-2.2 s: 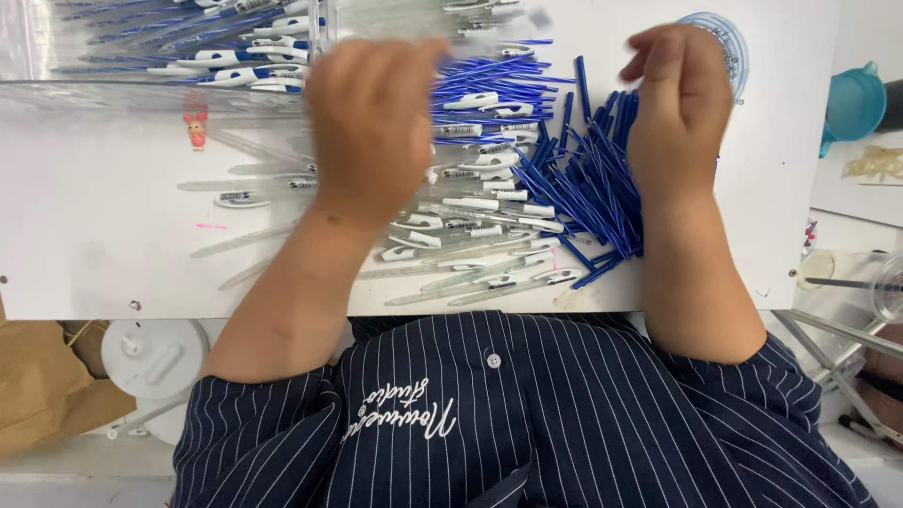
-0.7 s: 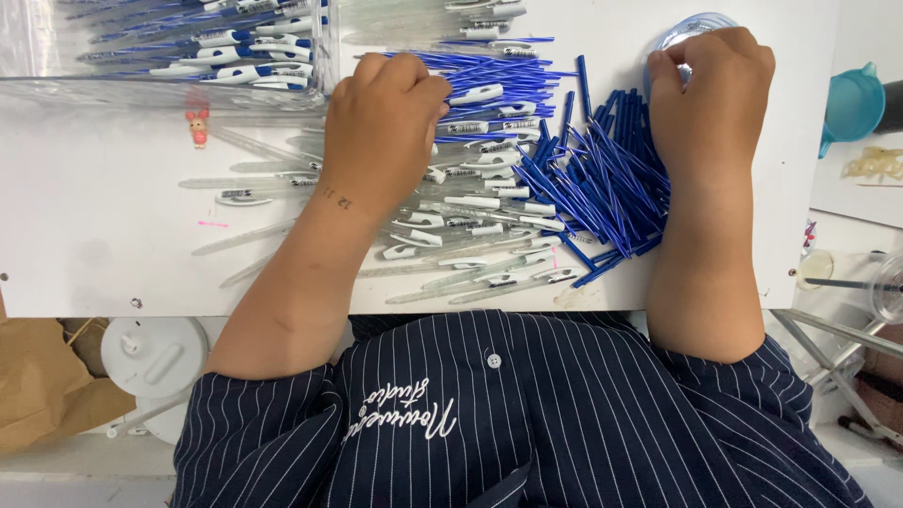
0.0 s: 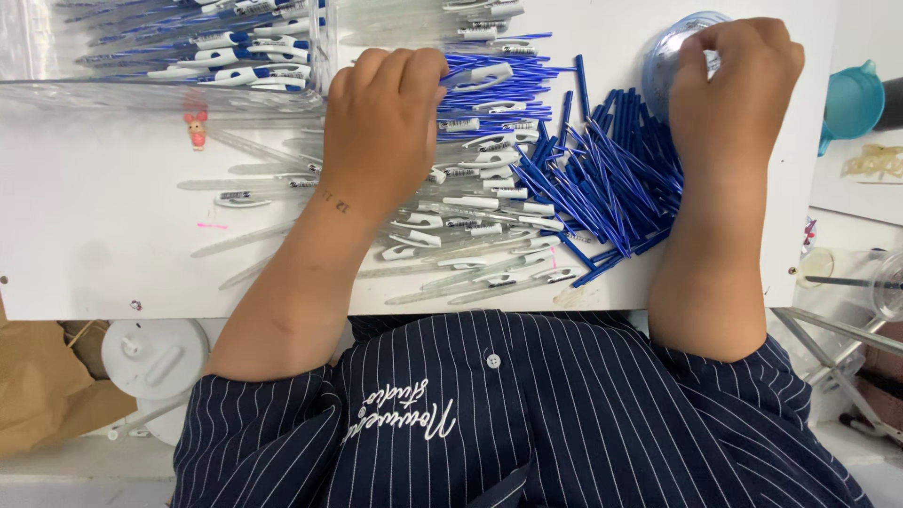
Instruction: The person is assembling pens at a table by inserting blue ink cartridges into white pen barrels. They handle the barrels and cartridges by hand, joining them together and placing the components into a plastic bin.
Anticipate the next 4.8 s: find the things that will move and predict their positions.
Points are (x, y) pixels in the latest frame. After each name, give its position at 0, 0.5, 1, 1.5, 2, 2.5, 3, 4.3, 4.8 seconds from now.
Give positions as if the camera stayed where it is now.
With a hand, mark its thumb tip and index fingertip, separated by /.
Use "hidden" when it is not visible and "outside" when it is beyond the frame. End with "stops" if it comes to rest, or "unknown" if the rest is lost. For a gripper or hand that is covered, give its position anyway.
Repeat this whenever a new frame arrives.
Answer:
clear pen barrel with white clip: (470, 76) (487, 68) (490, 93) (495, 92) (499, 89) (506, 95) (510, 102) (514, 107) (522, 118)
left hand: (433, 88)/(437, 83) (439, 92)/(469, 53) (449, 93)/(470, 83) (436, 100)/(484, 79) (454, 95)/(486, 76) (460, 103)/(488, 82) (444, 115)/(488, 94) (454, 120)/(493, 98) (458, 124)/(501, 107)
right hand: (701, 46)/(691, 46) (677, 53)/(677, 41) (690, 50)/(692, 49) (638, 66)/(638, 63) (715, 21)/(716, 15) (766, 11)/(763, 13) (698, 66)/(690, 59) (730, 16)/(710, 13) (567, 113)/(571, 111)

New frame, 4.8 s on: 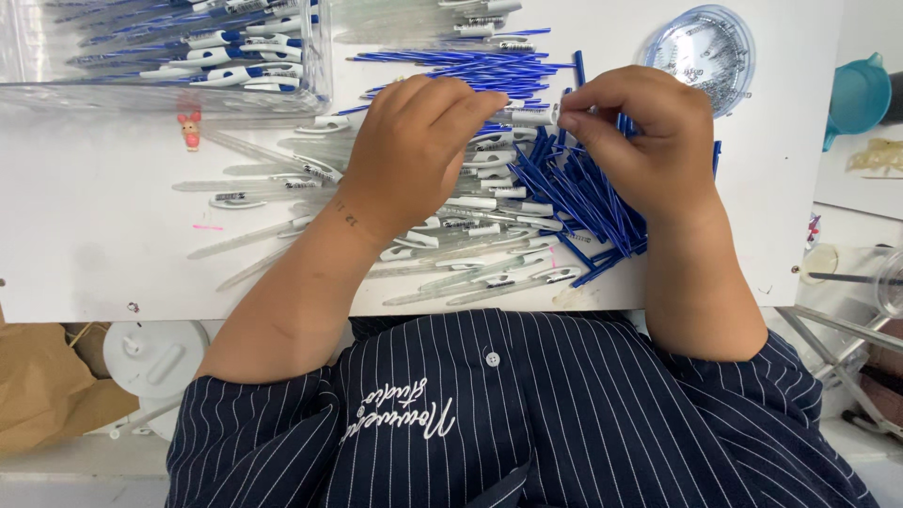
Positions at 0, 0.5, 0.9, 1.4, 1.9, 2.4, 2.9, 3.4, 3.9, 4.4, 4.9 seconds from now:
clear pen barrel with white clip: (519, 116) (519, 116) (498, 75) (495, 77) (506, 89) (511, 94) (520, 107) (515, 100) (501, 85) (507, 99) (518, 117)
thin blue ink cartridge: hidden hidden (549, 66) (550, 66) (653, 48) (600, 65) (579, 92) hidden hidden hidden hidden
dark blue pen plunger: (564, 116) (564, 116) (564, 116) (564, 116) (564, 116) (564, 116) (564, 116) (558, 128) (605, 65) (671, 62) (609, 94)
left hand: (454, 123)/(498, 105) (454, 122)/(500, 108) (432, 107)/(479, 57) (434, 109)/(477, 65) (442, 119)/(487, 79) (450, 120)/(491, 85) (453, 130)/(500, 95) (450, 124)/(494, 87) (474, 117)/(492, 73) (481, 123)/(498, 98) (485, 138)/(508, 112)
right hand: (565, 111)/(569, 109) (550, 122)/(556, 107) (572, 84)/(565, 52) (581, 73)/(571, 66) (784, 20)/(758, 27) (644, 51)/(631, 34) (593, 91)/(582, 44) (576, 109)/(557, 104) (630, 74)/(610, 45) (652, 79)/(665, 59) (594, 105)/(603, 86)

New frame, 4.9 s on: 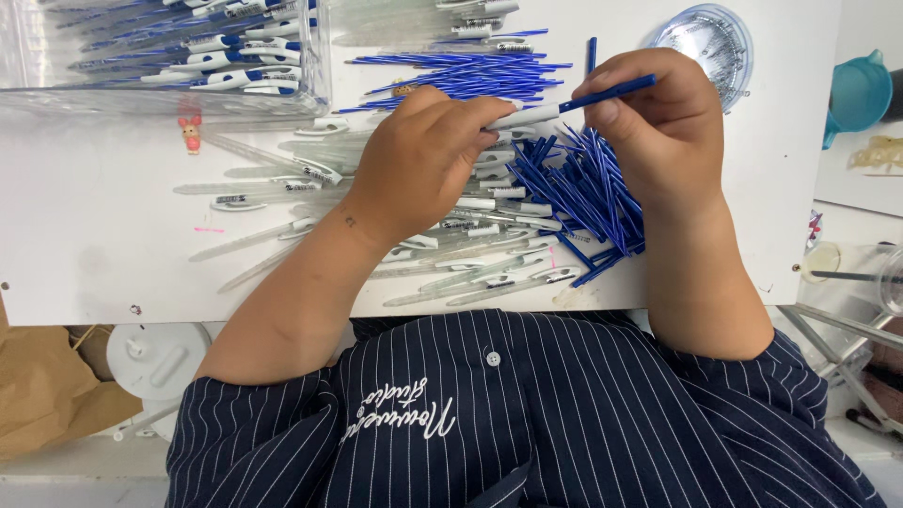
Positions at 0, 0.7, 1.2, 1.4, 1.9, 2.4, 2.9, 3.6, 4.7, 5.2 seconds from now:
dark blue pen plunger: (607, 93) (586, 84) (566, 98) (558, 104) hidden hidden hidden hidden hidden hidden
clear pen barrel with white clip: hidden hidden hidden hidden hidden hidden hidden (470, 99) (498, 108) (497, 139)
left hand: (484, 138)/(506, 112) (487, 142)/(505, 108) (481, 144)/(503, 109) (473, 144)/(502, 109) (479, 146)/(503, 122) (257, 34)/outside (448, 99)/(443, 88) (461, 108)/(448, 104) (485, 130)/(515, 109) (490, 147)/(508, 119)
right hand: (592, 104)/(601, 85) (608, 73)/(601, 70) (561, 102)/(552, 123) (566, 105)/(552, 99) (561, 116)/(550, 133) (717, 24)/(692, 13) (690, 24)/(691, 23) (671, 58)/(676, 56) (534, 131)/(516, 130) (520, 140)/(505, 131)

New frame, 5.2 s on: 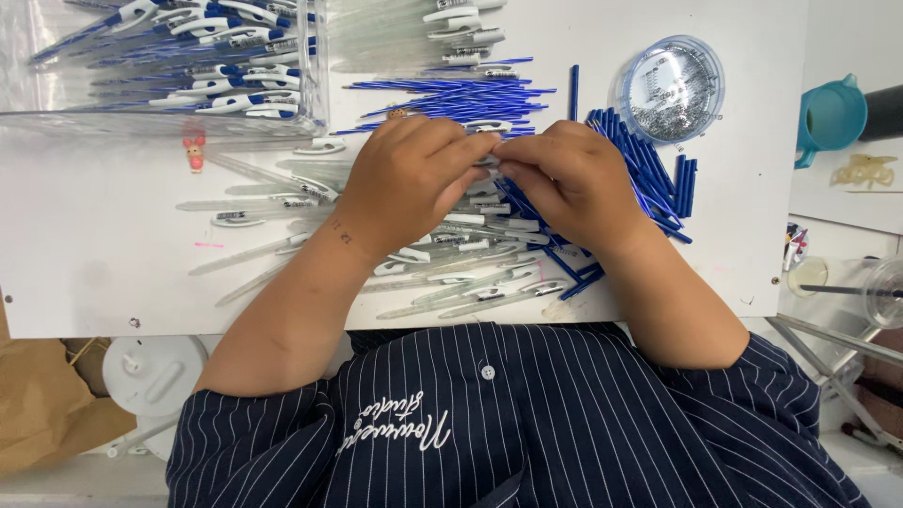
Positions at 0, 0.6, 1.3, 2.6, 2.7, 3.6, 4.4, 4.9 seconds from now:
clear pen barrel with white clip: (487, 158) (489, 163) (486, 128) (478, 121) (479, 117) (480, 120) (480, 115) (489, 124)
thin blue ink cartridge: hidden hidden hidden hidden hidden (533, 92) (592, 83) hidden
left hand: (481, 166)/(497, 140) (481, 171)/(494, 148) (474, 144)/(477, 111) (450, 142)/(472, 105) (449, 140)/(470, 105) (450, 142)/(471, 106) (457, 142)/(472, 103) (456, 143)/(480, 107)
right hand: (508, 158)/(495, 151) (504, 157)/(501, 143) (580, 101)/(582, 107) (551, 111)/(546, 105) (561, 112)/(556, 100) (557, 108)/(551, 107) (668, 56)/(660, 62) (590, 102)/(594, 94)

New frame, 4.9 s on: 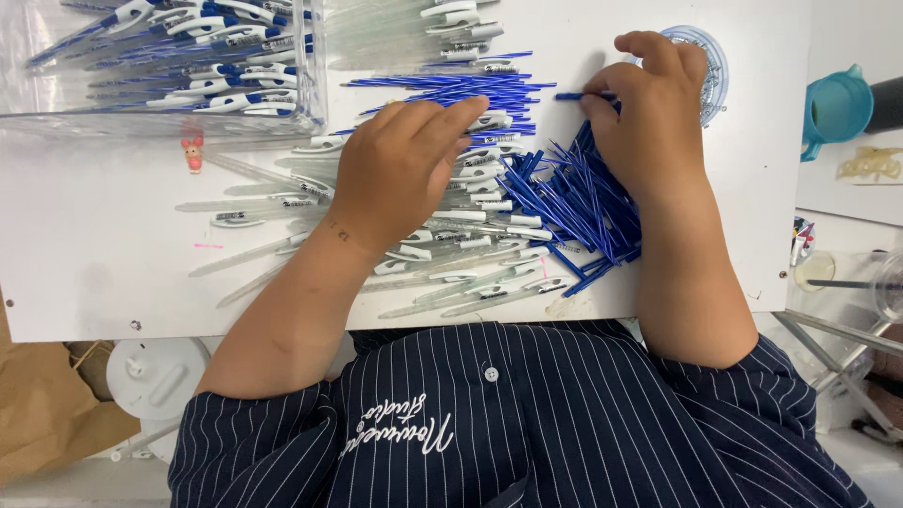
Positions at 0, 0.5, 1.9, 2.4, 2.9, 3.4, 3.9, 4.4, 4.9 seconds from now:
clear pen barrel with white clip: (488, 121) (489, 124) (494, 141) (302, 4) hidden hidden hidden hidden hidden
dark blue pen plunger: (583, 96) (531, 117) hidden outside hidden hidden hidden hidden hidden
left hand: (456, 141)/(479, 105) (469, 148)/(485, 105) (474, 156)/(493, 111) (275, 39)/outside (409, 94)/(441, 48) (421, 90)/(424, 42) (421, 101)/(424, 72) (424, 99)/(424, 76) (414, 97)/(429, 92)
right hand: (590, 98)/(594, 90) (559, 110)/(547, 108) (533, 131)/(530, 136) (684, 37)/(664, 28) (644, 55)/(664, 23) (645, 88)/(658, 62) (650, 82)/(656, 71) (667, 79)/(666, 65) (661, 89)/(664, 83)

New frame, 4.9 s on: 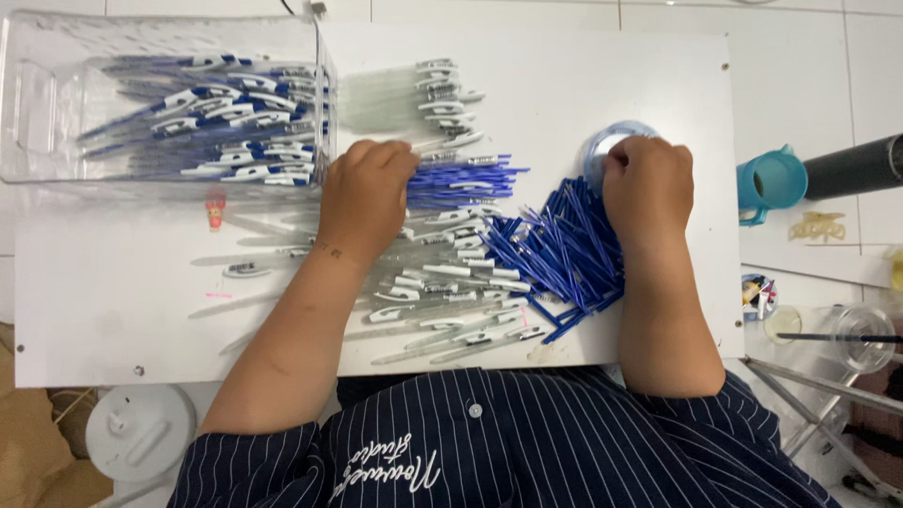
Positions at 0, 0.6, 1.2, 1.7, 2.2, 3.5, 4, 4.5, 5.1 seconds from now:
clear pen barrel with white clip: (440, 150) (482, 187) (476, 186) (478, 182) (480, 183) (465, 159) (469, 163) (471, 164) (487, 183)
thin blue ink cartridge: hidden hidden hidden hidden hidden hidden (505, 175) (561, 215) (622, 180)
left hand: (402, 170)/(415, 166) (421, 187)/(437, 177) (419, 186)/(429, 178) (418, 186)/(427, 178) (421, 188)/(431, 180) (417, 186)/(432, 174) (423, 188)/(434, 175) (423, 188)/(435, 176) (430, 197)/(445, 184)
right hand: (615, 164)/(618, 159) (556, 170)/(545, 166) (540, 183)/(533, 176) (546, 181)/(538, 174) (550, 177)/(542, 170) (537, 172)/(532, 174) (524, 206)/(522, 198) (582, 178)/(570, 159) (586, 178)/(554, 155)

